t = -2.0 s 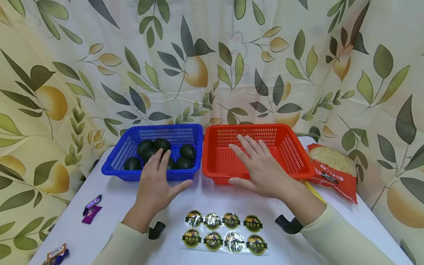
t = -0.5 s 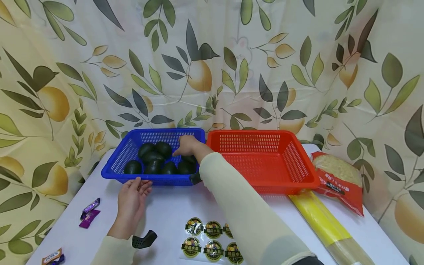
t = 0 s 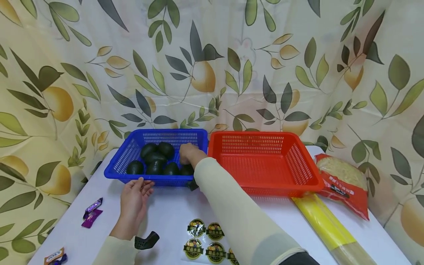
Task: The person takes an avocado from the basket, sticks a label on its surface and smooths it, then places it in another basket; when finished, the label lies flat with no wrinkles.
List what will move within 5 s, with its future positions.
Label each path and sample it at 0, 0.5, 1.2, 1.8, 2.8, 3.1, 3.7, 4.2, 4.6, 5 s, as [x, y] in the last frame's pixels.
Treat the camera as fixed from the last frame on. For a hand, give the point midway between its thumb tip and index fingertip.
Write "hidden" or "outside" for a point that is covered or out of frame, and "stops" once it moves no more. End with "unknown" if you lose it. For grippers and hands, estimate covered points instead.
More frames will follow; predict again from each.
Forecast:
dark green avocado: hidden [185, 158] [188, 149] [206, 172] [224, 205] [226, 206] stops
left hand: [150, 178] [149, 178] [150, 178] [150, 177] [150, 177] [180, 199] [197, 229] stops
right hand: [192, 157] [187, 156] [190, 148] [210, 173] [229, 205] [230, 204] [227, 206] [201, 223] [203, 227] [207, 227]

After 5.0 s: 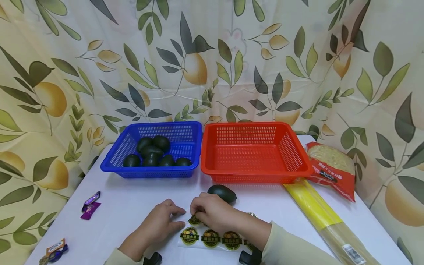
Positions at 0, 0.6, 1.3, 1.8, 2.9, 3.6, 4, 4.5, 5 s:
dark green avocado: [221, 194] [221, 194] [221, 194] [219, 196] [220, 195] [220, 195] [223, 194] [222, 193] [234, 174]
round black and gold label: [195, 219] [208, 207] [217, 192] [219, 193] [220, 192] [220, 193] [220, 193] [220, 192] [234, 170]
left hand: [193, 219] [205, 208] [219, 192] [221, 193] [226, 190] [224, 194] [224, 193] [222, 186] [217, 172]
right hand: [202, 215] [216, 201] [230, 189] [231, 190] [229, 191] [230, 196] [227, 194] [227, 195] [239, 174]

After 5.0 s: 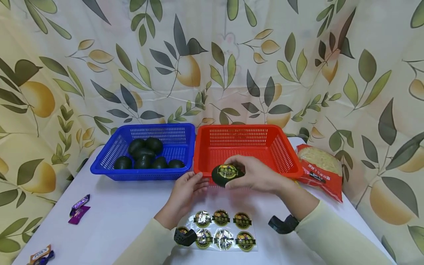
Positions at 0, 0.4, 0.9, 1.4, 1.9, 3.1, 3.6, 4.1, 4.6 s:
dark green avocado: [227, 175] [224, 136] [217, 144] [216, 147] [220, 152] stops
round black and gold label: [227, 172] [224, 133] [217, 142] [215, 145] [217, 151] stops
left hand: [210, 174] [210, 174] [209, 174] [209, 174] [189, 172] [130, 170] stops
right hand: [232, 176] [230, 138] [224, 143] [222, 145] [213, 133] [175, 162] [178, 165] [177, 168] [176, 163]

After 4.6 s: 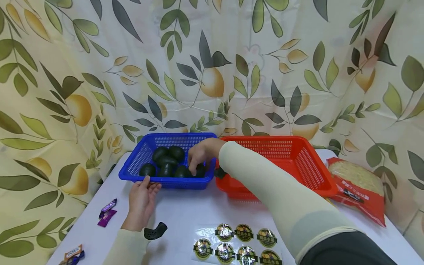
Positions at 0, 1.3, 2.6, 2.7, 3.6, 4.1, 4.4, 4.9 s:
dark green avocado: [197, 171] [231, 215] [235, 215] stops
round black and gold label: [225, 233] [225, 233] [225, 233] [225, 233] [225, 233] [226, 245] [226, 246] [233, 235]
left hand: [155, 177] [154, 177] [219, 233] [220, 236] [225, 243] stops
right hand: [198, 171] [235, 215] [244, 214] [244, 215] [236, 244] [237, 242] [238, 241] [240, 230]

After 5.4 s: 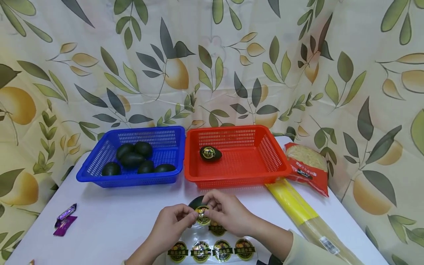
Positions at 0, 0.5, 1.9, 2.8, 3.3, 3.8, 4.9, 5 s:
dark green avocado: [201, 205] [201, 205] [202, 208] [203, 207] [203, 207] [205, 206] [224, 147] [226, 141]
round black and gold label: [203, 215] [205, 204] [204, 202] [204, 204] [204, 203] [205, 203] [229, 142] [230, 135]
left hand: [205, 215] [207, 206] [204, 202] [212, 201] [209, 205] [207, 205] [203, 178] [203, 178]
right hand: [211, 209] [216, 199] [217, 200] [210, 202] [210, 204] [207, 206] [232, 148] [234, 140]

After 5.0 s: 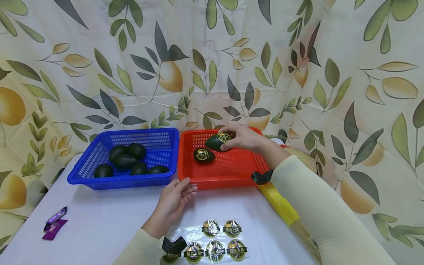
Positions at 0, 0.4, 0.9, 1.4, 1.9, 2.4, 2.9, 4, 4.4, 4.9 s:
dark green avocado: [219, 142] [224, 138] [224, 150] stops
dark green avocado: [158, 170] [158, 170] [158, 170] [158, 170] [158, 170] [158, 170] [159, 170] [156, 163] [158, 155] [182, 169]
round black and gold label: [223, 137] [227, 134] [226, 147] stops
left hand: [196, 179] [196, 180] [196, 180] [162, 181] [121, 177] stops
right hand: [227, 142] [232, 138] [231, 151] [221, 138] [175, 149] [156, 163] [160, 170] [157, 163] [160, 156] [184, 170]

